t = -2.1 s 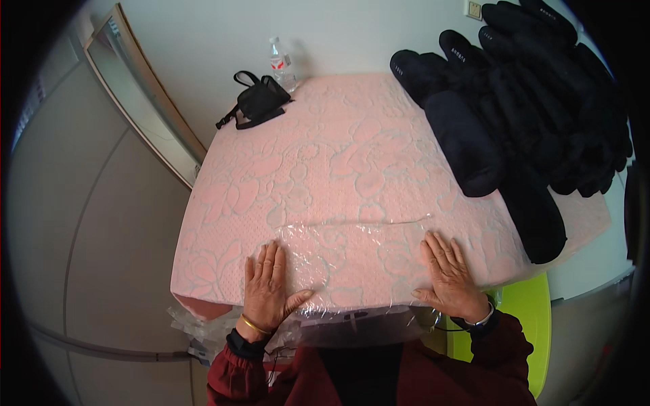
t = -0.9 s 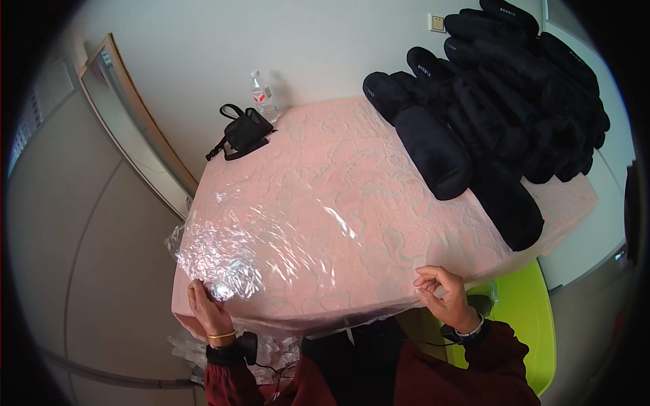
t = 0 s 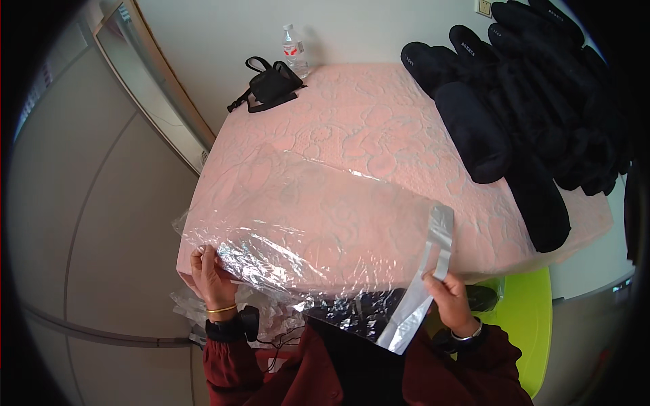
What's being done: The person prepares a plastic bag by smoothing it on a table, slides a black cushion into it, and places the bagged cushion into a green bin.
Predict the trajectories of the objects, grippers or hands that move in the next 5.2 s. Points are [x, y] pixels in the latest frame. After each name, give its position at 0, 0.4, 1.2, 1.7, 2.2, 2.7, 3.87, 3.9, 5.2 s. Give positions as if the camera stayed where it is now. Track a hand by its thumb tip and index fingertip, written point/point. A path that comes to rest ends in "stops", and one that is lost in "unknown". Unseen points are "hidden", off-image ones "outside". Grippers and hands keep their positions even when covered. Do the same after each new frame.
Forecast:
clear plastic bag with white handle strip: [320, 242] [352, 222] [338, 218] [338, 218] [338, 218] [338, 227] [351, 240] [352, 241] [355, 251]
left hand: [210, 250]/[205, 246] [231, 262]/[200, 248] [231, 275]/[193, 262] [385, 305]/[363, 248] unknown
right hand: [424, 284]/[418, 283] [455, 239]/[456, 222] [431, 287]/[423, 259] [405, 288]/[411, 236] [407, 294]/[410, 243] [406, 288]/[414, 241] [419, 311]/[434, 266] [419, 311]/[433, 266] [418, 302]/[437, 246]

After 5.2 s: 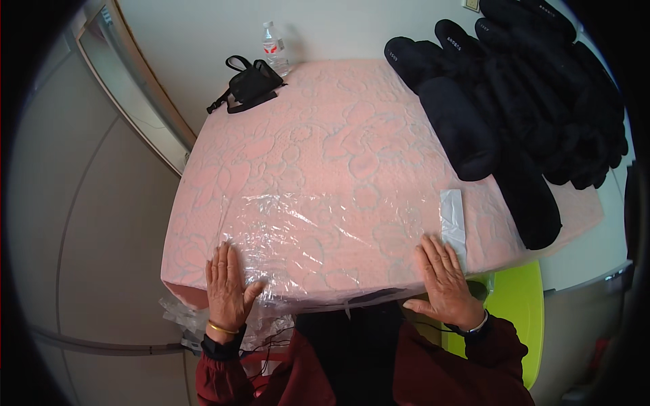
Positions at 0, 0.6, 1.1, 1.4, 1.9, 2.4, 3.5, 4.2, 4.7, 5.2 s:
clear plastic bag with white handle strip: [338, 254] [344, 271] [341, 268] [346, 267] [346, 267] [346, 267] [336, 259] [339, 255] [330, 220] [331, 219]
left hand: [265, 283]/[230, 248] [274, 299]/[234, 260] [387, 302]/[367, 248] [274, 276]/[244, 232] [387, 306]/[364, 242] [310, 262]/[277, 213] [243, 223]/[236, 217] [187, 314]/[189, 326] [250, 289]/[248, 282] [255, 289]/[257, 284]
right hand: [405, 305]/[423, 247] [407, 283]/[418, 229] [409, 288]/[422, 229] [416, 285]/[431, 225] unknown

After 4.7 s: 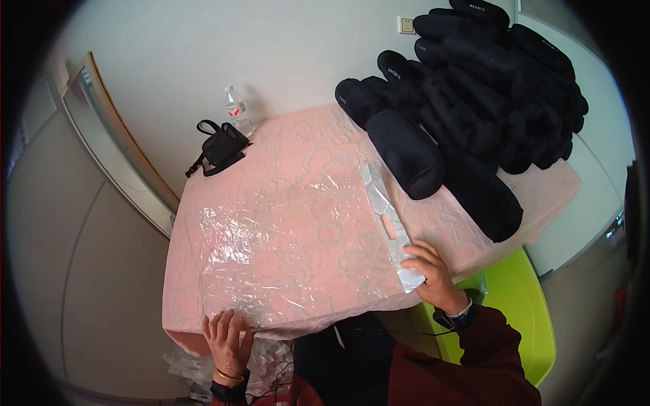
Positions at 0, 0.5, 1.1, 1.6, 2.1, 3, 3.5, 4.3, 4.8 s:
left hand: [243, 327]/[240, 320] [247, 326]/[248, 320] [318, 335]/[306, 322] [362, 326]/[327, 280] [238, 329]/[201, 296] [219, 323]/[217, 308] [226, 334]/[219, 323] [288, 319]/[249, 276] [309, 344]/[283, 308]
right hand: [409, 277]/[406, 264] [397, 299]/[397, 282] [381, 307]/[373, 278] [370, 321]/[358, 269] [374, 311]/[358, 273] [381, 288]/[365, 275] [390, 301]/[379, 280] [376, 318]/[370, 262] [383, 319]/[366, 298]

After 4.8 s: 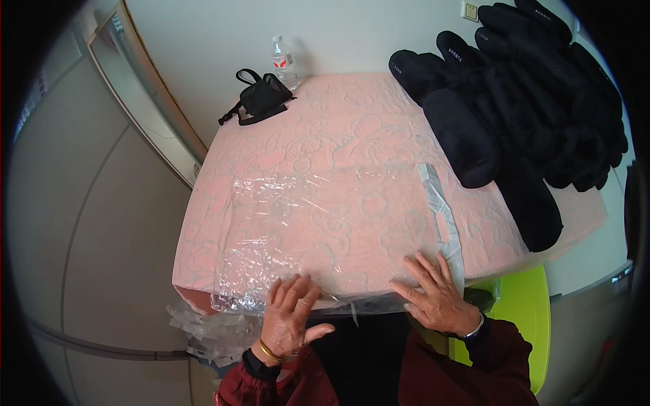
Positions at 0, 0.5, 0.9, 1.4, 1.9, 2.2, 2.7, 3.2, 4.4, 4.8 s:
clear plastic bag with white handle strip: [337, 242] [345, 243] [344, 234] [344, 234] [348, 254] [350, 262] [345, 258] [351, 254] [352, 226] [338, 205]
left hand: [330, 323]/[308, 281] [326, 311]/[323, 290] [343, 300]/[327, 252] [294, 298]/[263, 250] [295, 317]/[262, 277] [300, 316]/[274, 278] [343, 306]/[315, 253] [259, 294]/[230, 268] [288, 295]/[277, 271] [260, 268]/[263, 262]
right hand: [408, 308]/[396, 282] [393, 306]/[398, 265] [393, 297]/[402, 245] [409, 296]/[422, 241] [415, 318]/[430, 269] [392, 307]/[397, 264] [408, 286]/[412, 243] [414, 272]/[428, 228] [398, 296]/[402, 275] [401, 292]/[403, 267]

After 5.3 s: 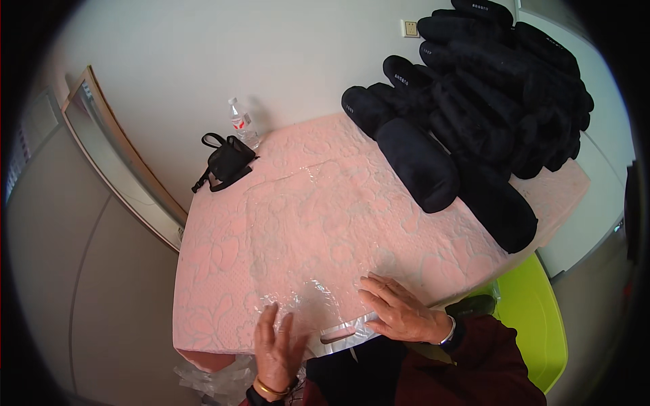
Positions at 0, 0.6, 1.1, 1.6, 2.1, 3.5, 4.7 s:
clear plastic bag with white handle strip: [318, 254] [316, 254] [316, 254] [322, 274] [323, 271] [322, 277] [332, 296]
left hand: [305, 338]/[290, 314] [321, 350]/[278, 307] [313, 356]/[274, 322] [318, 369]/[284, 334] [316, 344]/[285, 304] [317, 349]/[276, 302] [305, 342]/[265, 304]
right hand: [367, 326]/[361, 293] [371, 333]/[373, 279] [384, 340]/[385, 292] [374, 347]/[373, 300] [380, 331]/[375, 281] [382, 334]/[381, 276] unknown

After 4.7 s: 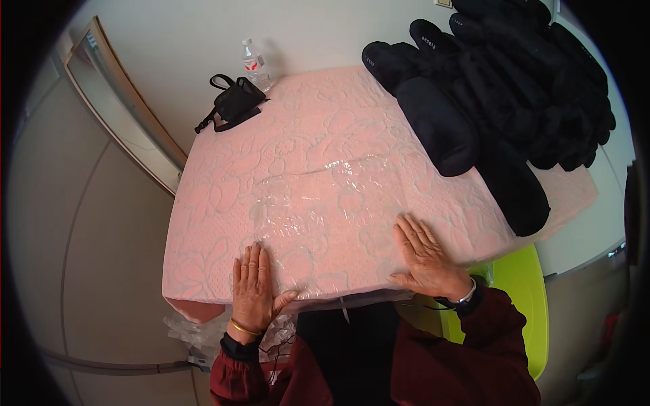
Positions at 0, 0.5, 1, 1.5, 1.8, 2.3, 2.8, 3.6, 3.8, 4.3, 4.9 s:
clear plastic bag with white handle strip: [335, 249] [337, 272] [335, 271] [362, 247] [361, 245] [313, 245] [325, 232] [329, 227] stops
left hand: [302, 297]/[263, 251] [362, 318]/[334, 262] [283, 285]/[252, 245] [293, 320]/[273, 302] [299, 313]/[297, 306] [194, 272]/[192, 255] [230, 307]/[213, 283] [327, 293]/[302, 250] [329, 301]/[298, 251] [293, 308]/[256, 256] [351, 308]/[320, 253]

